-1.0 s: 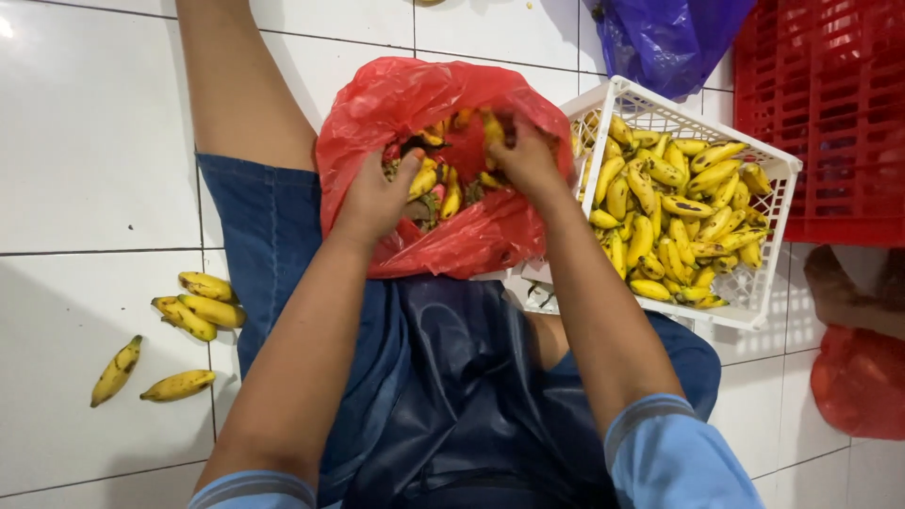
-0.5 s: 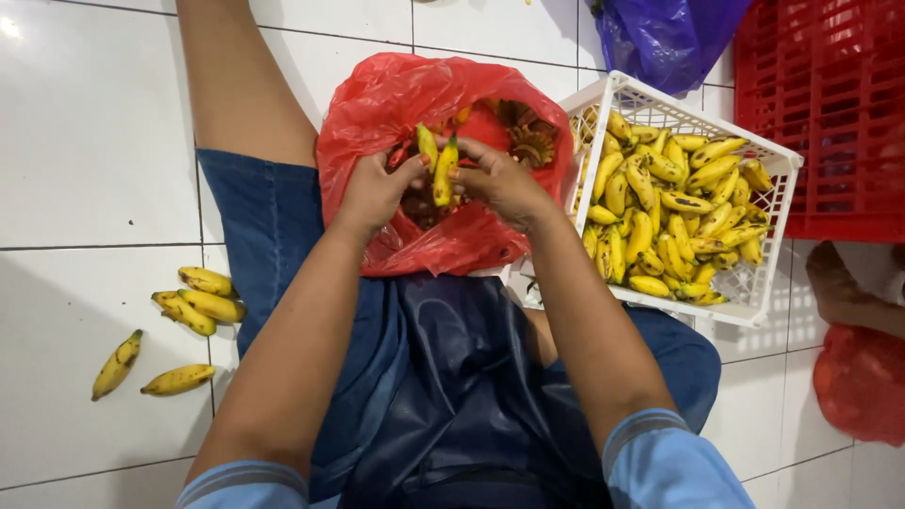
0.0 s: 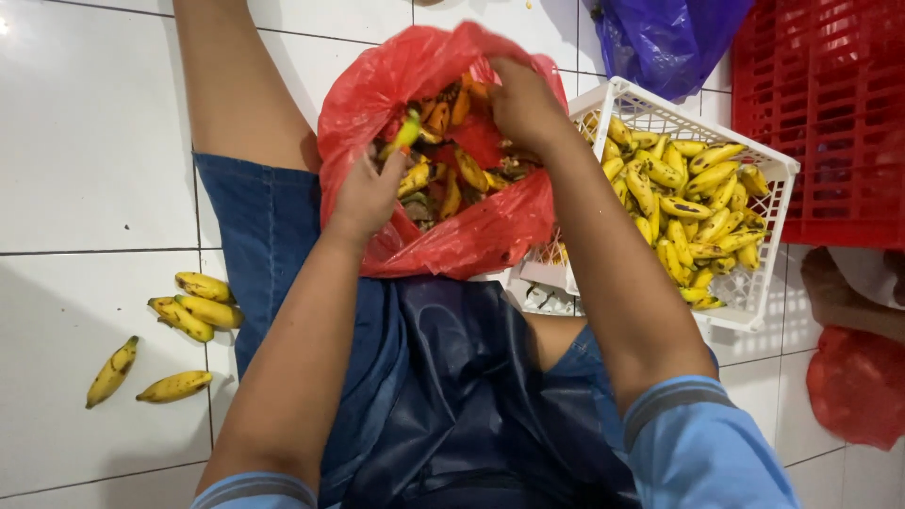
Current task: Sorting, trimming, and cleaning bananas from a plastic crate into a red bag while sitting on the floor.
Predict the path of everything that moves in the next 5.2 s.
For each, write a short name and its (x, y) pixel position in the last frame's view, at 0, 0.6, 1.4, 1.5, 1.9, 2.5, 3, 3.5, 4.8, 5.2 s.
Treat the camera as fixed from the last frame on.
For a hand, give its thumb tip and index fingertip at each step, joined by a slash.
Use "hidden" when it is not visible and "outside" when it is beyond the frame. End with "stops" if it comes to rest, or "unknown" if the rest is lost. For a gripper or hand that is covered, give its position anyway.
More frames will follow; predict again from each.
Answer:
small greenish banana: (406, 136) (403, 152) (391, 151) (381, 146) (411, 164) (394, 149) (395, 170) (345, 210) (152, 385) (152, 385)
slender yellow banana: hidden hidden hidden hidden hidden (487, 138) (447, 166) (389, 187) (148, 342) (148, 342)
plump brown-spotted yellow banana: hidden hidden hidden hidden hidden hidden hidden hidden (493, 186) (436, 215)
left hand: (403, 148)/(409, 146) (421, 161)/(417, 125) (423, 162)/(425, 150) (403, 151)/(409, 142) (423, 174)/(430, 141) (416, 153)/(419, 139) (425, 175)/(429, 148) (360, 217)/(370, 183) (422, 245)/(420, 204) (437, 213)/(423, 195)
right hand: (489, 85)/(473, 60) (456, 100)/(452, 97) (494, 107)/(479, 105) (529, 87)/(512, 73) (475, 102)/(484, 89) (485, 151)/(478, 116) (448, 184)/(443, 132) (460, 162)/(444, 140) (498, 187)/(477, 164) (461, 217)/(448, 192)

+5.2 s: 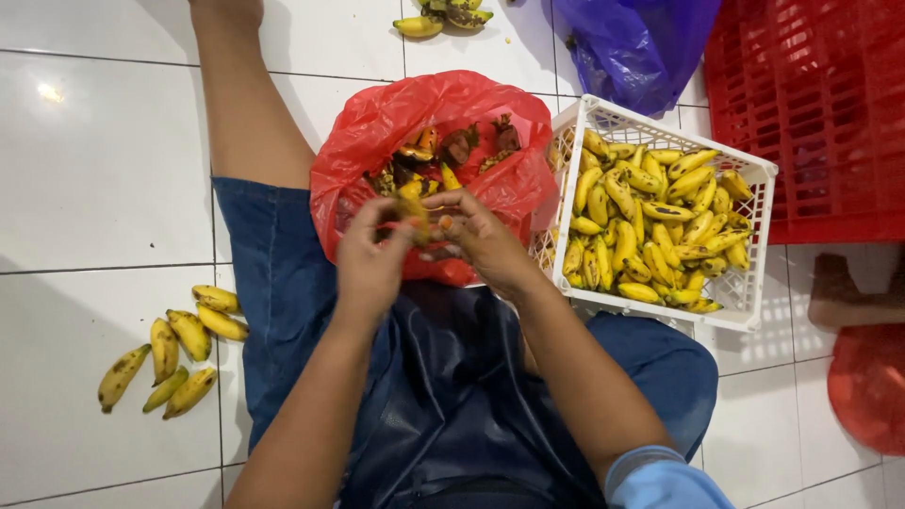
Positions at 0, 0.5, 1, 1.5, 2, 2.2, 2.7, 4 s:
plump brown-spotted yellow banana: (413, 216) (93, 307) (105, 318) stops
short dark-streaked yellow banana: hidden hidden (441, 151) (461, 142) (445, 162) (434, 174) (405, 177) (442, 168)
left hand: (417, 217)/(405, 202) (110, 314)/(84, 314) (214, 230)/(174, 214) (376, 165)/(365, 130) (402, 178)/(397, 148) (417, 191)/(414, 174) (409, 179)/(394, 170) (362, 187)/(360, 153)
right hand: (438, 219)/(427, 200) (440, 150)/(427, 140) (452, 156)/(460, 146) (465, 160)/(466, 129) (459, 173)/(450, 165) (453, 182)/(432, 184) (427, 189)/(415, 173) (446, 180)/(453, 155)

